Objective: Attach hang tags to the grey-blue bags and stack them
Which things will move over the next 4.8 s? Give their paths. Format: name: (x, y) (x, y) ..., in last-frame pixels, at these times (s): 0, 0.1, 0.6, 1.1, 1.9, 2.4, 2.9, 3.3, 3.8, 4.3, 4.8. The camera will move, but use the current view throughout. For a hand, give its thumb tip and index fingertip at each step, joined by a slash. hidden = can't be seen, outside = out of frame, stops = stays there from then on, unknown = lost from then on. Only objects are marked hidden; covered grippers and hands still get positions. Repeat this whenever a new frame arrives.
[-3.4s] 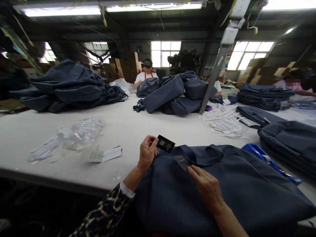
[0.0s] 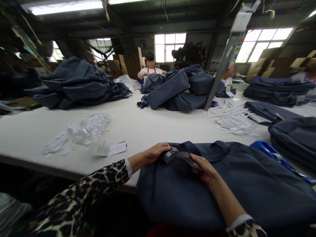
bunch of black and white hang tags: (181, 157) (180, 157) (179, 162) (179, 158) (182, 160) (185, 157) (185, 158) (184, 159) (181, 161) (180, 164) (178, 158)
left hand: (174, 148)/(171, 151) (173, 147)/(171, 150) (180, 154)/(181, 157) (181, 157)/(182, 158) (175, 155)/(172, 156) (171, 151)/(169, 153) (176, 155)/(174, 157) (181, 160)/(179, 161) (182, 167)/(179, 165) (178, 162)/(176, 162) (174, 152)/(173, 153)
right hand: (190, 155)/(189, 159) (190, 155)/(191, 160) (183, 155)/(183, 158) (180, 158)/(178, 154) (194, 158)/(193, 165) (197, 160)/(196, 166) (191, 163)/(188, 162) (187, 166)/(185, 167) (187, 169)/(183, 164) (189, 171)/(184, 161) (190, 170)/(185, 160)

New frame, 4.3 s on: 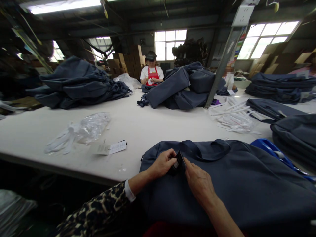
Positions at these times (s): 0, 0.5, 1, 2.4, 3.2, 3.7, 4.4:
bunch of black and white hang tags: (179, 162) (177, 156) (185, 162) (186, 163) (191, 157) (188, 158) (183, 156)
left hand: (177, 160)/(175, 160) (172, 150)/(172, 151) (182, 157)/(179, 156) (180, 152)/(183, 152) (181, 153)/(182, 154) (185, 153)/(184, 150) (185, 152)/(188, 156)
right hand: (188, 169)/(183, 159) (189, 169)/(184, 159) (187, 164)/(183, 160) (188, 164)/(185, 160) (197, 160)/(193, 153) (192, 160)/(190, 153) (185, 161)/(181, 163)

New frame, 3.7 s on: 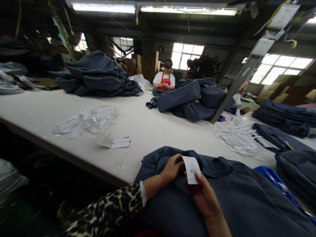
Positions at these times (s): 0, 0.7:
bunch of black and white hang tags: (191, 170) (186, 166)
left hand: (189, 164)/(187, 161) (188, 163)/(190, 167)
right hand: (195, 173)/(192, 165) (187, 172)/(182, 173)

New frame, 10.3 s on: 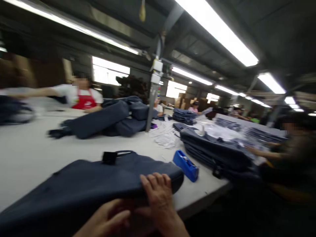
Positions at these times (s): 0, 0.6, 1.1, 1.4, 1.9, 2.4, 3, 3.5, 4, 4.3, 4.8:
grey-blue bag: (101, 190) (125, 175) (118, 173) (114, 185) (115, 181) (121, 182) (124, 182) (120, 193) (104, 195) (106, 196) (106, 188)
right hand: (136, 206)/(141, 177) (144, 170)/(147, 162) (151, 174)/(149, 173) (147, 185)/(146, 177) (162, 176)/(160, 178) (163, 187)/(155, 183) (141, 203)/(133, 189) (129, 226)/(124, 214) (141, 194)/(137, 189) (159, 164)/(158, 171) (142, 158)/(138, 159)

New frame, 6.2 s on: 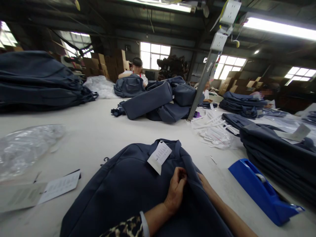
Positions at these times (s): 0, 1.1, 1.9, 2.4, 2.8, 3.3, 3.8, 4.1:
grey-blue bag: (143, 194) (159, 200) (159, 192) (189, 174) (193, 176) (183, 169) stops

